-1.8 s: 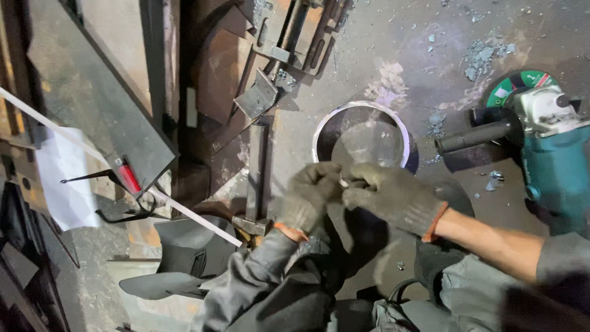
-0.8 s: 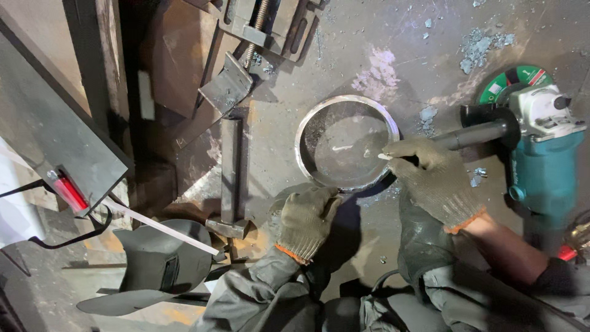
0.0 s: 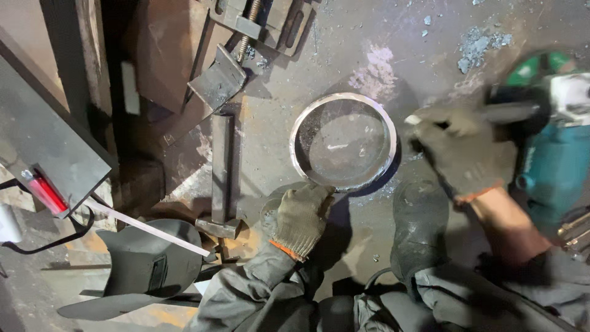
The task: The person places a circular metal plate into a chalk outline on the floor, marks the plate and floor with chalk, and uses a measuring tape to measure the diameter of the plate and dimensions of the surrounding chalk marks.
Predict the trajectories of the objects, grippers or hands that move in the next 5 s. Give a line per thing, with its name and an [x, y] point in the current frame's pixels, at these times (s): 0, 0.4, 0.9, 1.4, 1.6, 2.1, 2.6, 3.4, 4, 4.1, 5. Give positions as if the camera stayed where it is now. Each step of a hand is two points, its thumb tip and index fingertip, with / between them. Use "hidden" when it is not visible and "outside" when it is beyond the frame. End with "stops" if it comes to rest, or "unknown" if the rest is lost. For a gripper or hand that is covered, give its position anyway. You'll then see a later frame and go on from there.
steel ring: [343, 142] [338, 145] [330, 158] [327, 153] [327, 153] [329, 146] [333, 145] [339, 143] stops
small white chalk piece: [412, 120] [382, 90] hidden hidden hidden hidden hidden hidden hidden [296, 142] hidden
left hand: [329, 202]/[332, 191] [329, 183]/[332, 148] [328, 151]/[337, 127] [339, 156]/[334, 131] [329, 144]/[333, 115] [332, 146]/[337, 119] [336, 154]/[344, 125] [343, 195]/[352, 130] [276, 184]/[285, 174] [279, 214]/[278, 190] [315, 209]/[312, 191]
right hand: [413, 126]/[409, 124] [392, 90]/[385, 83] [325, 100]/[323, 101] [314, 96]/[321, 101] [324, 94]/[337, 101] [361, 110]/[353, 97] [383, 140]/[379, 125] [366, 189]/[366, 191] [331, 168]/[327, 156] [307, 141]/[300, 132] [279, 149]/[281, 148]

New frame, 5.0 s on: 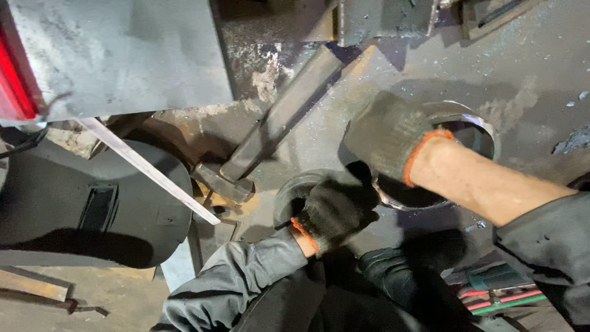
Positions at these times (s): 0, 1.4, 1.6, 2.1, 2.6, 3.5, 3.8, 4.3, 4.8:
steel ring: [435, 159] [435, 159] [435, 159] [435, 159] [454, 176] [461, 176] [466, 177] stops
small white chalk piece: hidden [383, 188] [374, 193] [377, 183] hidden hidden [371, 193] [375, 204] [371, 188]
left hand: [376, 219]/[373, 196] [381, 214]/[386, 211] [380, 208]/[376, 197] [378, 189]/[373, 178] [374, 160]/[373, 153] [370, 163]/[358, 157] [368, 195]/[361, 184] [377, 204]/[368, 206] [368, 206]/[374, 195]
right hand: [383, 137]/[380, 135] [390, 203]/[387, 191] [376, 205]/[372, 195] [376, 231]/[382, 204] [417, 243]/[428, 225] [420, 238]/[429, 226] [383, 241]/[387, 233] [374, 216]/[368, 201] [371, 199]/[361, 193]

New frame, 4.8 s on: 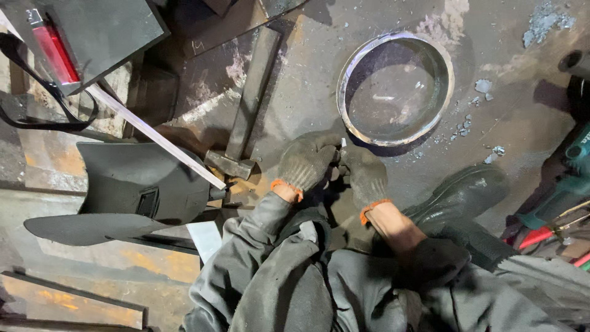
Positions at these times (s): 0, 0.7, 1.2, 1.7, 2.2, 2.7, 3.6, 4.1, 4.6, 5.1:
steel ring: [395, 89] [395, 87] [392, 88] [394, 94] [390, 103] [389, 107] [387, 96] [386, 99] outside outside
small white chalk piece: [343, 142] hidden hidden [436, 134] [494, 163] [460, 161] [430, 139] [429, 141] [514, 107] [478, 113]
left hand: [332, 149]/[340, 142] [343, 112]/[335, 74] [339, 111]/[332, 72] [344, 119]/[336, 84] [347, 127]/[337, 108] [366, 112]/[337, 128] [364, 98]/[329, 98] [355, 102]/[331, 107] outside/[386, 12] [472, 75]/[461, 66]
right hand: [344, 150]/[338, 150] [343, 139]/[338, 143] [377, 147]/[370, 149] [437, 140]/[430, 140] [487, 161]/[481, 154] [461, 157]/[452, 153] [433, 146]/[428, 139] [440, 142]/[432, 139] [520, 114]/[513, 104] [481, 121]/[473, 115]

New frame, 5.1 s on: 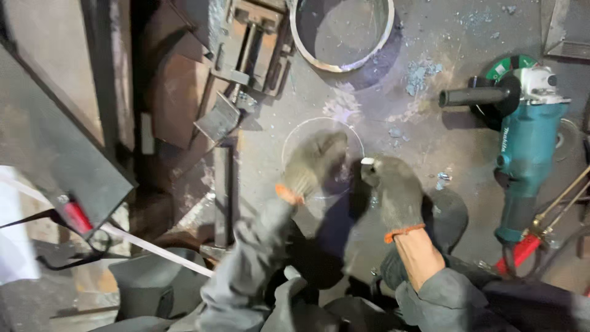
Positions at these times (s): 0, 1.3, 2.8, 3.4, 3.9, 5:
small white chalk piece: [368, 161] [252, 177] [281, 183] stops
left hand: [343, 141]/[342, 134] [245, 189]/[257, 190] outside/[33, 227] outside/[421, 307] [369, 323]/[385, 265] [338, 316]/[334, 298]
right hand: [380, 164]/[376, 160] [281, 211]/[260, 192] [300, 268]/[287, 236] [391, 263]/[361, 256] [413, 263]/[394, 238] [344, 235]/[344, 243]

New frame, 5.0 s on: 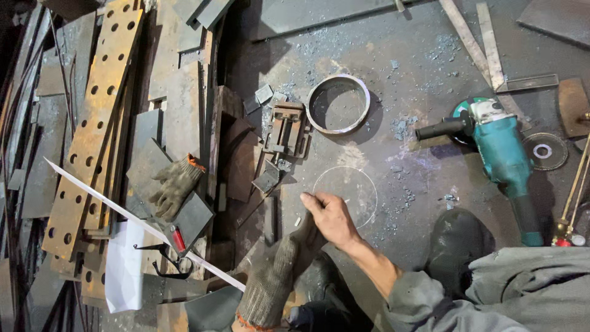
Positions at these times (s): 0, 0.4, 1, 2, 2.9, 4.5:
left hand: [295, 230]/[304, 239] [296, 232]/[294, 235] [326, 240]/[305, 194] [272, 244]/[268, 212] outside outside
right hand: [305, 195]/[315, 212] [291, 216]/[290, 228] [341, 175]/[341, 178] [291, 205]/[285, 200] [240, 246]/[241, 245] outside

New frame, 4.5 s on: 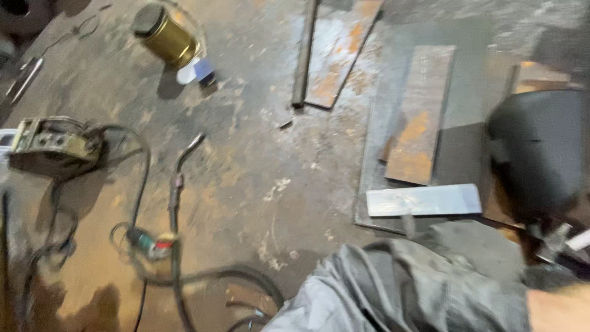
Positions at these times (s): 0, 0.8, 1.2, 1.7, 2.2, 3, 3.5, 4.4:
circular metal plate: [189, 72] [189, 72] [189, 72] [189, 72] [189, 72] [221, 160] [237, 254] [398, 242]
left hand: outside [403, 201]/[406, 176] [380, 186]/[380, 167] [322, 184]/[315, 175] [274, 198]/[263, 192] [251, 186]/[230, 170] [249, 245]/[199, 239] [343, 242]/[354, 240]
right hand: [453, 159]/[450, 149] [497, 167]/[479, 161] [422, 177]/[402, 166] [403, 208]/[393, 196] [362, 234]/[354, 222] outside [351, 268]/[346, 257] [475, 268]/[465, 274]

